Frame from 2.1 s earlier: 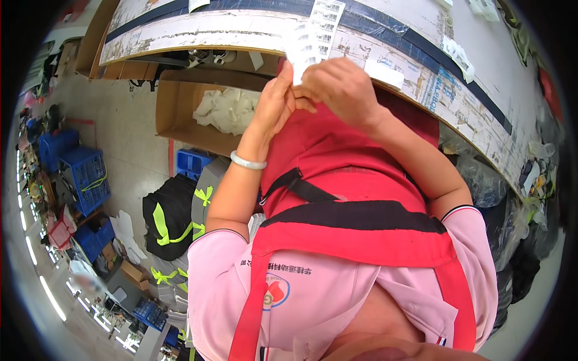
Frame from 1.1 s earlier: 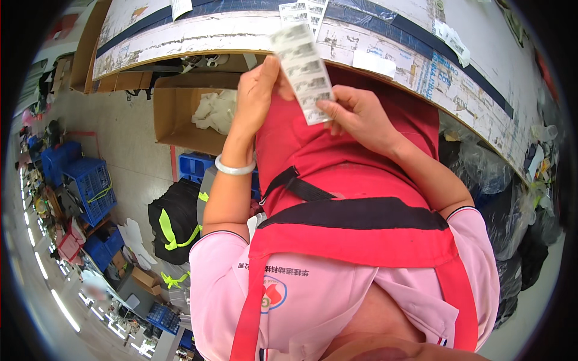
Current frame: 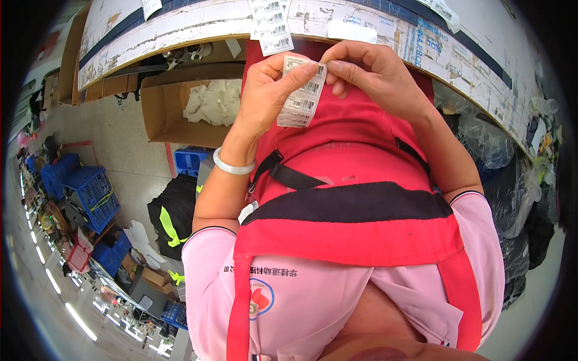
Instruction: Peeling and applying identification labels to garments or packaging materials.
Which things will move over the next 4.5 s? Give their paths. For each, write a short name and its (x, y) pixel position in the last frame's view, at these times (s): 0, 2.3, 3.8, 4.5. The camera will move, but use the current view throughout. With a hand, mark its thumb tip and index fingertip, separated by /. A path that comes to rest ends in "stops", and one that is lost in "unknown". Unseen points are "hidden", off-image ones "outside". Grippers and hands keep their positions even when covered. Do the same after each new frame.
white barcode label strip: (301, 93) (309, 89) (317, 82) (316, 84)
small barcode label: (305, 68) (347, 32) hidden hidden
small barcode label: hidden (317, 67) (323, 59) (353, 33)
left hand: (311, 68)/(316, 68) (310, 64)/(314, 63) (316, 59)/(321, 59) (304, 51)/(312, 61)
right hand: (334, 66)/(323, 68) (363, 29)/(364, 35) (343, 59)/(340, 59) (369, 30)/(366, 32)

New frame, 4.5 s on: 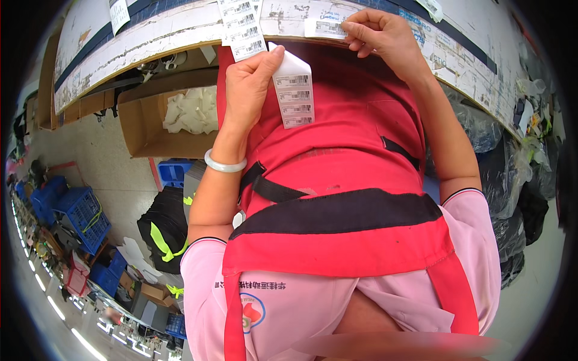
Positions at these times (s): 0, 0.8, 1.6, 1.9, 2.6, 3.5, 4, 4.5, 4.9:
white barcode label strip: (294, 88) (294, 89) (293, 86) (295, 85) (296, 91) (299, 99) stops
small barcode label: (330, 29) (323, 28) outside hidden hidden hidden hidden hidden hidden
small barcode label: hidden hidden hidden hidden (299, 78) (330, 27) (323, 27) (321, 27) (355, 14)
left hand: (278, 53)/(288, 63) (282, 54)/(290, 61) (272, 57)/(281, 64) (277, 55)/(287, 60) (293, 70)/(295, 50) (280, 51)/(300, 64) (284, 52)/(302, 62) (285, 52)/(301, 62) (285, 65)/(299, 58)
right hand: (347, 25)/(344, 27) (340, 24)/(341, 29) (416, 1)/(413, 6) (425, 5)/(440, 10) (312, 87)/(310, 90) (348, 21)/(347, 27) (340, 22)/(341, 27) (338, 23)/(338, 28) (376, 12)/(372, 19)

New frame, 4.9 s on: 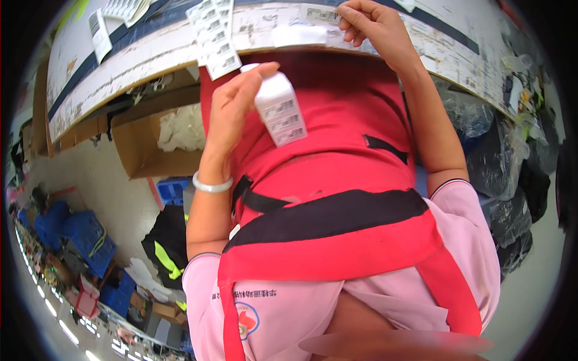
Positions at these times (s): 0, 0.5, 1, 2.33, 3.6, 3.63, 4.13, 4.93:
white barcode label strip: (279, 105) (279, 102) (270, 95) (275, 100) (273, 96) (271, 96) (262, 76) (265, 92)
small barcode label: hidden hidden (266, 89) hidden (396, 5) (395, 5) hidden hidden
small barcode label: hidden hidden hidden hidden hidden hidden (269, 82) (298, 35)
left hand: (259, 77)/(273, 67) (270, 95)/(274, 76) (272, 97)/(274, 84) (263, 76)/(280, 84) (275, 97)/(280, 80) (275, 96)/(279, 79) (274, 90)/(276, 77) (259, 79)/(279, 88)
right hand: (344, 10)/(342, 18) (396, 0)/outside (287, 93)/(288, 97) unknown

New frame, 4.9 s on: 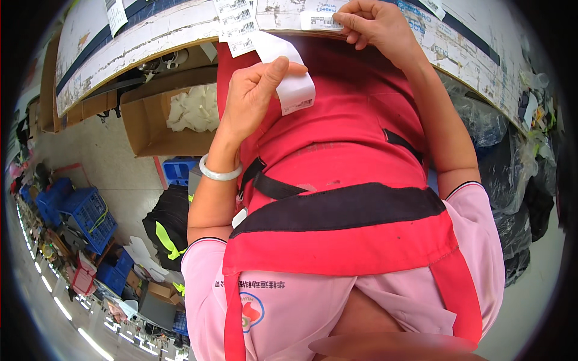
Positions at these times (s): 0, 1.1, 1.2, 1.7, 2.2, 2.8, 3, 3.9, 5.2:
white barcode label strip: (288, 74) (292, 74) (294, 72) (293, 67) (296, 58) (270, 55) (279, 67) (281, 74) (284, 77)
small barcode label: (325, 22) (317, 19) (320, 18) outside hidden hidden hidden hidden hidden
small barcode label: (299, 106) (303, 105) (304, 104) (313, 101) (311, 92) (286, 75) (295, 85) (323, 21) (331, 20)
left hand: (284, 60)/(302, 72) (292, 64)/(304, 72) (293, 65)/(305, 71) (302, 85)/(306, 65) (296, 73)/(304, 61) (297, 83)/(298, 77) (306, 90)/(306, 86) (297, 81)/(304, 83) (299, 90)/(304, 91)
right hand: (339, 15)/(339, 21) (333, 13)/(335, 19) (336, 12)/(336, 18) (429, 3)/(431, 7) (331, 89)/(327, 85) (319, 71)/(316, 74) (323, 78)/(318, 76) (336, 15)/(336, 18) (348, 14)/(345, 19)

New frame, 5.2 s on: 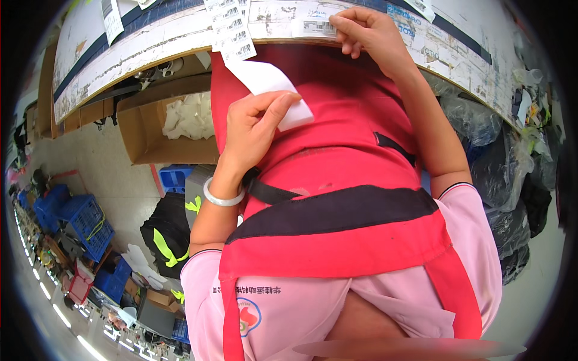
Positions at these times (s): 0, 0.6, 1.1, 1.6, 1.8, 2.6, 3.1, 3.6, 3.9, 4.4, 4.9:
white barcode label strip: (273, 87) (196, 117) (170, 126) hidden hidden hidden hidden hidden hidden hidden hidden
white barcode label strip: (230, 31) (230, 31) (230, 31) (233, 46) (237, 68) (278, 93) (285, 89) (285, 85) (276, 83) (270, 87) (271, 88)
small barcode label: (319, 28) (402, 2) hidden hidden hidden hidden hidden hidden hidden hidden hidden
small barcode label: hidden hidden hidden hidden hidden (282, 57) (290, 56) (288, 48) (315, 15) (308, 27) (308, 29)
left hand: (288, 99)/(294, 100) (200, 123)/(201, 109) (179, 122)/(167, 121) (238, 80)/(247, 80) (241, 95)/(253, 90) (289, 65)/(292, 67) (299, 68)/(296, 58) (301, 66)/(300, 63) (285, 71)/(287, 70) (271, 65)/(275, 64) (274, 65)/(277, 65)
right hand: (335, 22)/(333, 26) (413, 8)/(422, 11) outside (276, 72)/(279, 73) (267, 99)/(270, 100) (310, 57)/(302, 61) (306, 76)/(300, 82) (311, 50)/(305, 54) (333, 16)/(330, 19) (322, 24)/(323, 27) (321, 25)/(322, 29)

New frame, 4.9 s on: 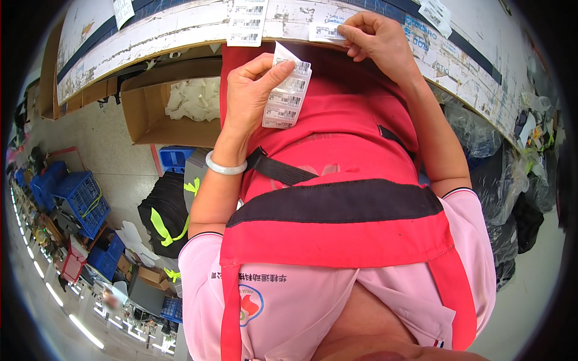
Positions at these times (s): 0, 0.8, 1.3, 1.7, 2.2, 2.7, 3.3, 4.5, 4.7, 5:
white barcode label strip: (287, 89) (276, 92) (290, 85) (296, 86) (289, 88) (291, 83) (284, 84) (294, 86) stops
small barcode label: (329, 32) (428, 15) (438, 24) stops
small barcode label: hidden hidden hidden (306, 64) (296, 72) (295, 65) (312, 48) (329, 30) stops
left hand: (291, 65)/(293, 64) (284, 65)/(287, 63) (298, 62)/(301, 62) (304, 68)/(303, 66) (288, 53)/(297, 66) (276, 46)/(292, 50) (267, 49)/(281, 55) (287, 53)/(293, 62) (287, 53)/(293, 62) (287, 51)/(295, 57)
right hand: (341, 28)/(342, 31) (432, 20)/(431, 22) (362, 43)/(355, 38) (323, 64)/(319, 65) (323, 79)/(318, 75) (315, 68)/(318, 59) (332, 53)/(332, 51) (346, 25)/(347, 31) stops

